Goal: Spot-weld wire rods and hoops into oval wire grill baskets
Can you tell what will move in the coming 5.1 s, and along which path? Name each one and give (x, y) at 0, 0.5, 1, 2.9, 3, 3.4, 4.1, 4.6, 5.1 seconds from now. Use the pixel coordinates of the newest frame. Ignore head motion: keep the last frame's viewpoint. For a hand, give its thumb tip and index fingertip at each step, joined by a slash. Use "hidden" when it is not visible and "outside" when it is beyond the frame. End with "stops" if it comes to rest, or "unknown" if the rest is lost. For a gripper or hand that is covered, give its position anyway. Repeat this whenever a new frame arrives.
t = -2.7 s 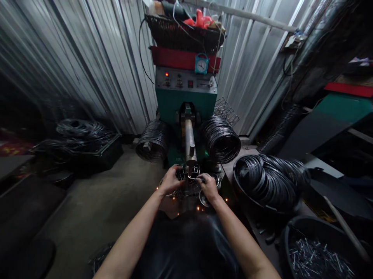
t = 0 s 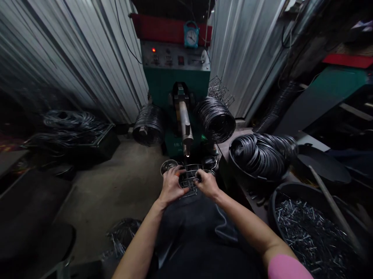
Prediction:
oval wire basket with ring holders: (189, 179) (191, 181) (188, 174) hidden (186, 162) (186, 164) (191, 179) (189, 175) (188, 169)
handful of short metal rods: (198, 178) (196, 184) hidden (216, 185) (217, 183) (217, 193) (198, 183) hidden hidden
right hand: (196, 181)/(195, 179) (197, 189)/(190, 184) (195, 181)/(187, 179) (216, 178)/(217, 179) (217, 178)/(218, 179) (215, 192)/(214, 192) (198, 184)/(193, 182) (195, 184)/(188, 182) (193, 171)/(186, 170)

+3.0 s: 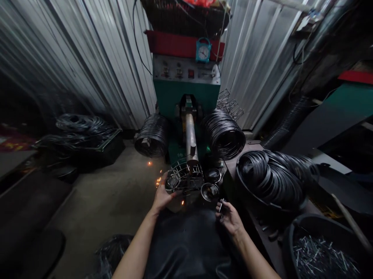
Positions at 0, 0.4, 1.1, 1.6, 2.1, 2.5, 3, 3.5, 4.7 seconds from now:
oval wire basket with ring holders: (187, 178) (187, 181) (191, 202) (189, 196) (190, 188) (189, 185) (189, 180) hidden (192, 203)
handful of short metal rods: (221, 207) (221, 220) (200, 208) hidden hidden hidden (210, 197) (221, 208) (204, 209)
left hand: (179, 190)/(167, 172) (177, 191)/(166, 176) (184, 215)/(190, 196) (182, 207)/(187, 190) (183, 192)/(185, 177) (183, 188)/(185, 173) (184, 179)/(183, 166) unknown
right hand: (221, 201)/(222, 202) (218, 218)/(217, 217) (200, 210)/(194, 207) (196, 209)/(188, 204) (194, 192)/(187, 189) (194, 186)/(188, 184) (205, 194)/(207, 193) (219, 200)/(219, 197) (201, 218)/(199, 214)

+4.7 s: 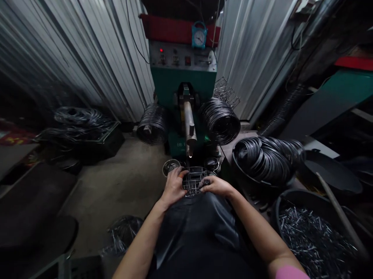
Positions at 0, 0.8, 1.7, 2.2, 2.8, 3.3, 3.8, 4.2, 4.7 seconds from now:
oval wire basket with ring holders: (193, 181) (193, 182) (189, 171) (189, 169) (190, 165) (190, 164) (190, 161) (189, 167) (190, 179)
handful of short metal rods: (203, 184) (200, 188) hidden hidden (212, 193) (217, 194) (224, 186) (228, 192) (224, 198)
left hand: (185, 188)/(189, 173) (187, 189)/(188, 172) (184, 176)/(183, 162) (183, 170)/(184, 156) (184, 165)/(183, 152) (185, 161)/(182, 149) (182, 168)/(172, 154) (178, 173)/(171, 164) (183, 187)/(175, 172)
right hand: (201, 191)/(199, 188) (198, 191)/(192, 187) (193, 177)/(188, 175) (194, 170)/(188, 168) (210, 193)/(211, 188) (218, 187)/(217, 185) (223, 183)/(224, 182) (228, 187)/(228, 188) (218, 198)/(217, 195)

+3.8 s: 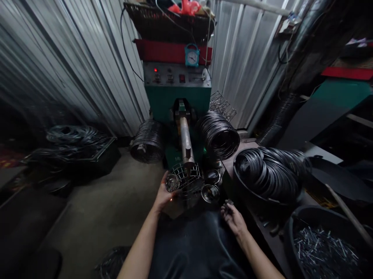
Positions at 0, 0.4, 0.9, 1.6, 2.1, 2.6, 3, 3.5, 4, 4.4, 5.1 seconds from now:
oval wire basket with ring holders: (188, 181) (187, 188) (188, 204) (192, 208) (191, 208) (189, 198) (187, 193) (187, 186) (187, 183) stops
handful of short metal rods: (227, 208) (232, 216) (229, 225) (201, 214) (198, 212) hidden hidden hidden (213, 213) (216, 217) (214, 214)
left hand: (179, 190)/(168, 173) (175, 196)/(167, 185) (180, 216)/(171, 197) (187, 218)/(185, 197) (187, 218)/(183, 196) (184, 205)/(181, 187) (184, 195)/(181, 180) (184, 188)/(179, 174) (182, 182)/(175, 170) (183, 180)/(177, 170) (182, 181)/(177, 167)
right hand: (226, 204)/(226, 203) (232, 210)/(232, 210) (222, 226)/(220, 221) (198, 217)/(191, 215) (195, 217)/(190, 213) (195, 205)/(187, 203) (192, 194)/(186, 192) (192, 188)/(190, 179) (208, 210)/(209, 207) (210, 211)/(210, 208) (212, 211)/(211, 207)

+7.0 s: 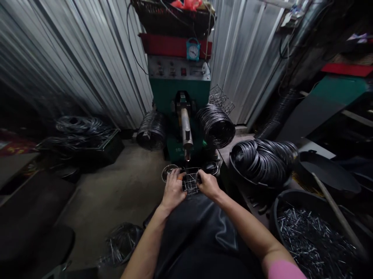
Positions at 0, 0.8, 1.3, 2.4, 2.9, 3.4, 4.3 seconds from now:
oval wire basket with ring holders: (191, 181) (189, 180) (188, 175) (187, 165) (185, 164) stops
handful of short metal rods: (199, 179) hidden hidden (215, 188) (225, 194) hidden hidden
left hand: (182, 189)/(186, 173) (183, 186)/(183, 170) (181, 180)/(182, 165) (181, 165)/(179, 153) (176, 169)/(169, 156) (175, 165)/(165, 155) (180, 145)/(178, 148)
right hand: (197, 183)/(195, 179) (194, 187)/(188, 184) (193, 180)/(186, 178) (212, 187)/(211, 186) (224, 186)/(224, 185) unknown

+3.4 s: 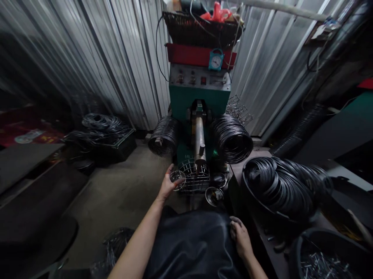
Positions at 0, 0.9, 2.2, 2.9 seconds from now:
oval wire basket with ring holders: (193, 177) (194, 175) (184, 185) (176, 197)
small bent wire frame: hidden hidden (160, 221) (103, 240)
left hand: (183, 177)/(174, 164) (191, 155)/(189, 158) (155, 205)/(161, 206) (100, 242)/(104, 233)

